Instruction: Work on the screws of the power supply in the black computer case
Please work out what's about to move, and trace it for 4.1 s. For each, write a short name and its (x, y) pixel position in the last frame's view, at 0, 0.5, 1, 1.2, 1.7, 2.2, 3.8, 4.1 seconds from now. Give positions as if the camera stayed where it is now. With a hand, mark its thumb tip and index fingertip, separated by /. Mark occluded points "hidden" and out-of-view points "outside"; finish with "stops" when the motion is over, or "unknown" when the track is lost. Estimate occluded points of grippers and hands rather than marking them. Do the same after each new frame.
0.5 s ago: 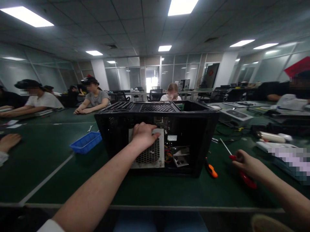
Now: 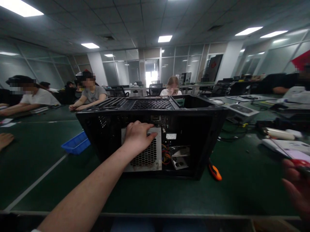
red and black screwdriver: (240, 168) (230, 166) (211, 162) (212, 162) (209, 158) (201, 147) (187, 150) (197, 141)
left hand: (156, 132)/(154, 126) (156, 133)/(154, 126) (156, 133)/(155, 126) (156, 133)/(155, 127) (155, 134)/(154, 127) (148, 138)/(150, 126) (144, 141)/(145, 128) (144, 141)/(146, 128)

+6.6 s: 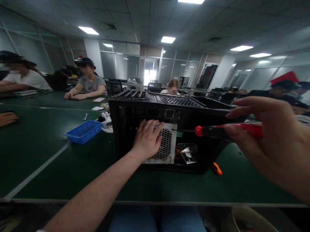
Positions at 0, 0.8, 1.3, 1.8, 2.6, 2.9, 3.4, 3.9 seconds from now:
red and black screwdriver: (223, 131) (221, 132) (221, 132) (223, 130) (232, 133) (236, 134) (231, 137) (230, 130)

